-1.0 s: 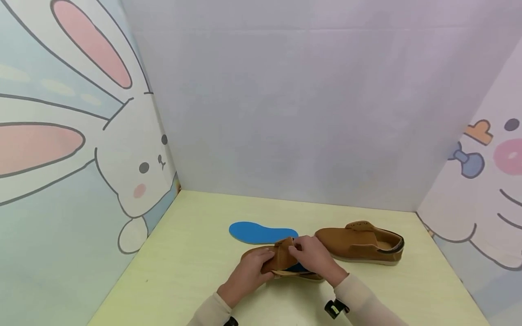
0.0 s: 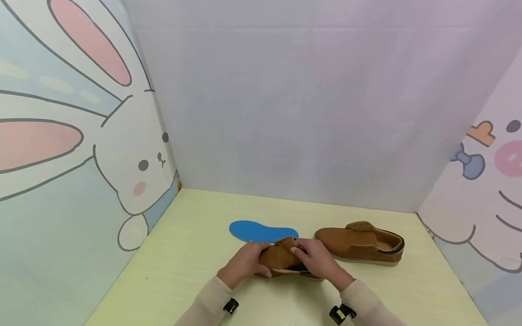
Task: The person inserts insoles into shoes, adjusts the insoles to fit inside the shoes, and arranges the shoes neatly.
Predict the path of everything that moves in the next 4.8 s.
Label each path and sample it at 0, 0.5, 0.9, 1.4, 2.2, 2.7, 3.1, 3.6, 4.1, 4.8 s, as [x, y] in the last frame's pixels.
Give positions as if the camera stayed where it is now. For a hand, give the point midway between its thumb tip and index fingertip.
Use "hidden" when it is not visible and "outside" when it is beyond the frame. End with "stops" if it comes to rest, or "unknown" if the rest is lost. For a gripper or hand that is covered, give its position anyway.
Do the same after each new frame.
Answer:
brown leather shoe: [282, 259] [282, 259] [284, 258] [284, 257] [288, 255] [324, 211] [340, 200] [347, 200] [349, 211] [347, 212]
left hand: [273, 264] [280, 257] [285, 258] [285, 259] [249, 246] [246, 252] [252, 257] [251, 259] [253, 259] [255, 263]
right hand: [294, 257] [300, 247] [298, 261] [299, 262] [310, 256] [345, 215] [360, 203] [365, 201] [369, 212] [370, 214]

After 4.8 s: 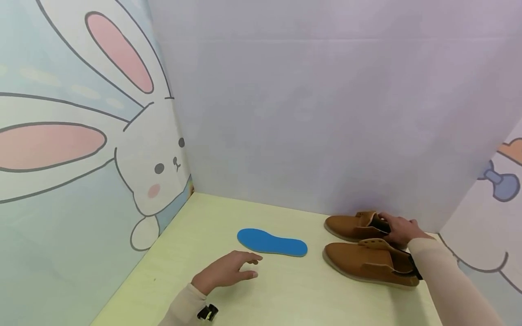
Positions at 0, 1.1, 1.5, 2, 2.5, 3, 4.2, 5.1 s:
brown leather shoe: [370, 263] [370, 263] [370, 263] [370, 263] [370, 263] [368, 261] [352, 258] [294, 274]
right hand: [385, 230] [394, 231] [392, 233] [401, 229] [389, 253] [390, 265] [369, 265] [309, 279]

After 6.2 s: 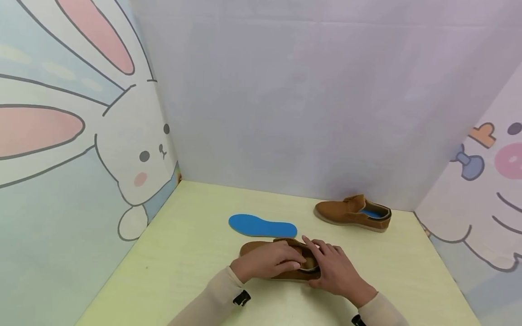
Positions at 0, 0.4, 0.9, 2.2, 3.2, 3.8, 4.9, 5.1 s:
left hand: [303, 269] [308, 276] [303, 269] [261, 246] [275, 262] [281, 263] stops
right hand: [305, 265] [306, 265] [307, 266] [306, 264] [308, 265] [308, 264] [296, 248] [297, 250]

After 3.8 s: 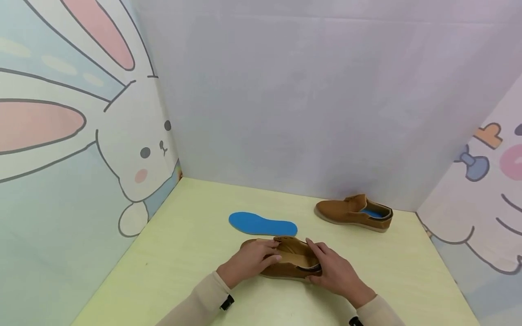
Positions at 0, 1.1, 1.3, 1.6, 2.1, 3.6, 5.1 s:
blue insole: [262, 225] [262, 225] [262, 225] [262, 225] [262, 225] [272, 225] [307, 235]
right hand: [308, 263] [296, 246] [297, 248] [296, 247] [290, 227] [285, 231] [320, 245]

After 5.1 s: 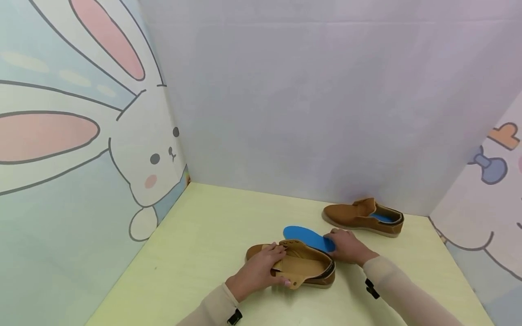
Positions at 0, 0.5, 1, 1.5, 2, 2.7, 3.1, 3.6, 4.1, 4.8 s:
blue insole: [314, 240] [329, 227] [330, 229] [328, 254] [323, 260] [314, 261] [309, 262] [305, 262] [300, 263] [293, 262]
right hand: [327, 250] [342, 237] [347, 236] [355, 256] [344, 258] [332, 266] [326, 268] [320, 269] [312, 270] [302, 273]

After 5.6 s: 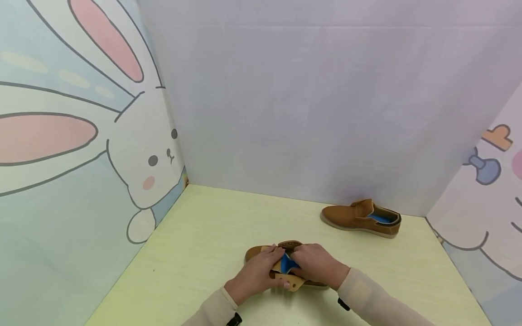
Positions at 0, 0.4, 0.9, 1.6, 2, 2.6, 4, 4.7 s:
right hand: [295, 273] [294, 273] [290, 272] [289, 273] [290, 272] [289, 282] [301, 278] [315, 278]

